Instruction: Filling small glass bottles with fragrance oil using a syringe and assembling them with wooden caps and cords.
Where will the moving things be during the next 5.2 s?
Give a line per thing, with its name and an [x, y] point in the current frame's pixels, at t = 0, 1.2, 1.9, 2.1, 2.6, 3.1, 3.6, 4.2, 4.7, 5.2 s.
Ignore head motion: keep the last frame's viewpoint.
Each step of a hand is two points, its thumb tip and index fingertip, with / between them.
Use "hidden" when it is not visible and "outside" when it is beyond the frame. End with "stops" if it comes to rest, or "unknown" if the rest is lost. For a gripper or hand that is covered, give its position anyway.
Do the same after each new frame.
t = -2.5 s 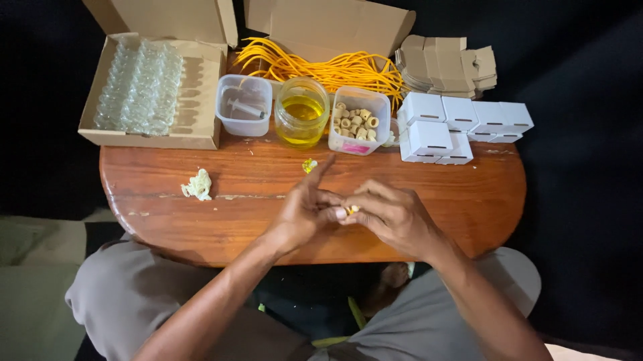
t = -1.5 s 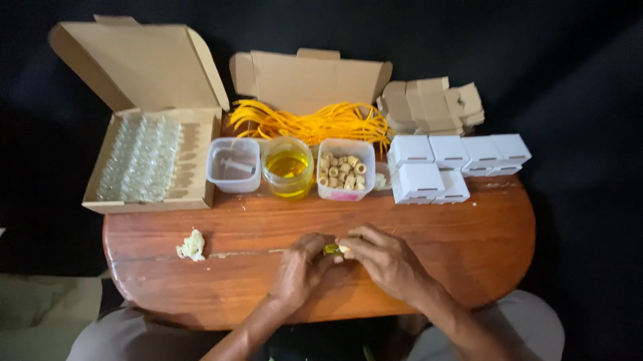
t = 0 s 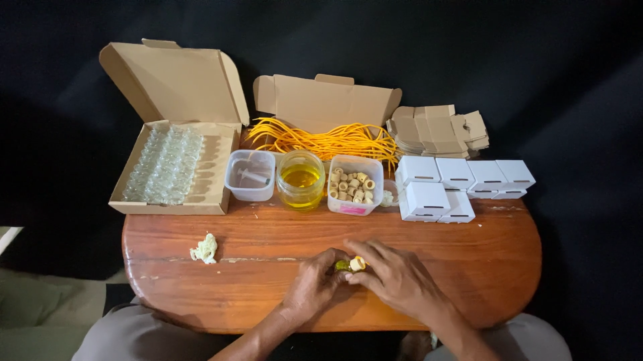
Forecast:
small glass bottle of yellow oil: [342, 266] [342, 267] [341, 268] [339, 265] [325, 239] [308, 224] [320, 220] stops
wooden cap with orange cord: [357, 264] [353, 268] [355, 267] [354, 263] [334, 234] [312, 218] [324, 212] stops
small folding cardboard box: [438, 129] [438, 129] [438, 129] [438, 129] [438, 129] [438, 129] [438, 129] [443, 123] [453, 95] [361, 252]
left hand: [350, 271]/[350, 264] [346, 273]/[347, 265] [347, 275]/[347, 259] [351, 270]/[347, 260] [332, 243]/[329, 234] [317, 225]/[309, 220] [324, 226]/[311, 217] [313, 231]/[311, 217] [293, 239]/[307, 213] [337, 281]/[336, 249]
right hand: [349, 277]/[346, 242] [358, 271]/[349, 259] [361, 268]/[356, 262] [353, 268]/[350, 259] [400, 246]/[406, 257] [463, 178]/[460, 180] [405, 140]/[411, 126] [409, 138]/[420, 151] [462, 110]/[466, 110] [364, 313]/[349, 300]

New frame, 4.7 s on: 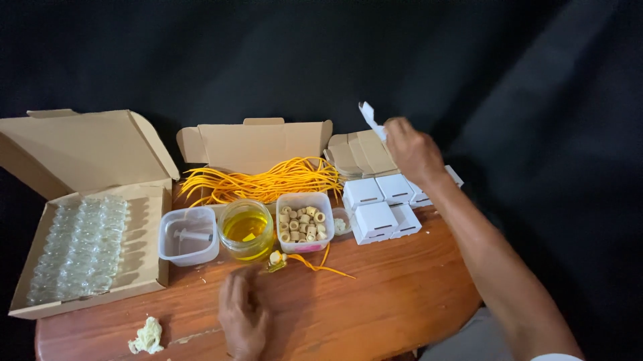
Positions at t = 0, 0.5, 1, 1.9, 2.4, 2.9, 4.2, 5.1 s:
small folding cardboard box: [376, 122] [321, 301] [324, 323] [321, 332] [318, 340] outside [322, 353] outside
left hand: [249, 298]/[259, 267] [303, 333]/[296, 297] [289, 335]/[290, 309] [287, 339]/[290, 312] [272, 334]/[274, 321] [302, 338]/[286, 299] [310, 322]/[305, 304] [314, 327]/[311, 312]
right hand: [386, 135]/[389, 134] outside/[318, 356] outside/[304, 322] outside/[351, 304] [353, 314]/[360, 286] [339, 313]/[332, 313] [330, 308]/[326, 301] [332, 313]/[326, 298]

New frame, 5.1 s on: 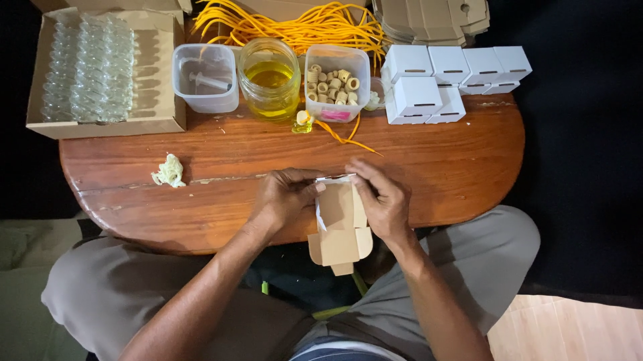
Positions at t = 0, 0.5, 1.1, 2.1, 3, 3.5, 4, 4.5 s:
small glass bottle of yellow oil: [301, 126] [301, 126] [301, 126] [328, 175] [314, 187] stops
wooden cap with orange cord: [302, 117] [302, 117] [302, 117] [343, 165] [318, 170] [315, 170] [312, 164] [315, 164]
small folding cardboard box: [340, 219] [344, 214] [331, 205] [340, 191] [336, 187] [333, 181] [328, 177] [329, 178]
left hand: [331, 191]/[330, 177] [333, 193]/[331, 180] [315, 187]/[320, 173] [305, 178]/[307, 163] [310, 166]/[306, 156] [306, 162]/[304, 156] [304, 156]/[299, 150] [304, 159]/[299, 158]
right hand: [354, 177]/[351, 161] [336, 204]/[349, 157] [316, 230]/[312, 149] [352, 177]/[343, 156] [347, 183]/[345, 169] [327, 181]/[314, 166] [325, 178]/[306, 176] [328, 193]/[322, 180]

